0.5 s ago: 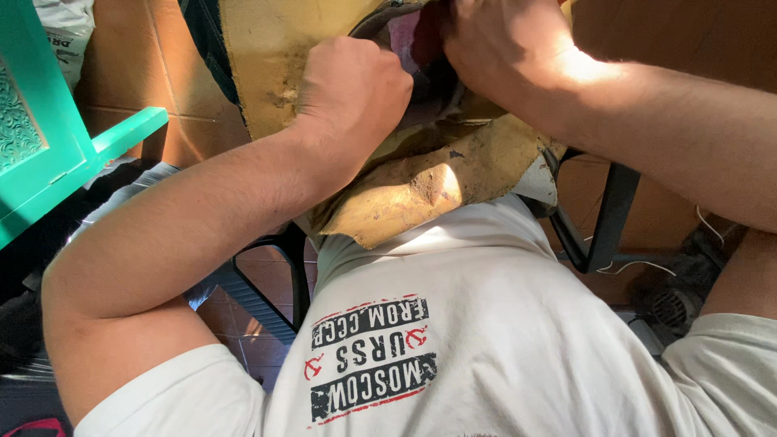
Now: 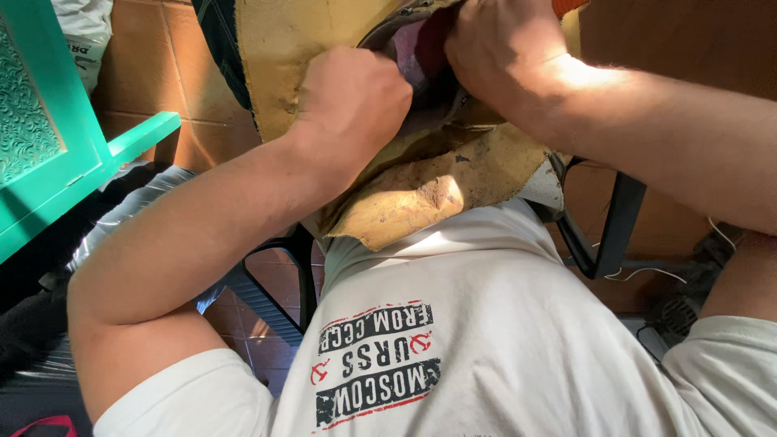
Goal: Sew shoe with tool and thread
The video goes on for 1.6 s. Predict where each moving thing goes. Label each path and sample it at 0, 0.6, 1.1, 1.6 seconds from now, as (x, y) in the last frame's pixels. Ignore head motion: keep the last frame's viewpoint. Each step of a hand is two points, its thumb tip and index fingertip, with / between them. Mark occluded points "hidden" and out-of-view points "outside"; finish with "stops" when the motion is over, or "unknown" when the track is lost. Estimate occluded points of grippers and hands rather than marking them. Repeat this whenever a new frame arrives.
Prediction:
dark shoe with orange tongue: (425, 67) (443, 55) (426, 63) (397, 57)
white sewing thread: hidden hidden (396, 106) (425, 95)
left hand: (360, 99)/(375, 123) (380, 90)/(387, 105) (417, 153)/(397, 143) (382, 66)/(388, 73)
right hand: (499, 30)/(493, 74) (430, 113)/(408, 94) (434, 109)/(427, 100) (426, 147)/(413, 139)

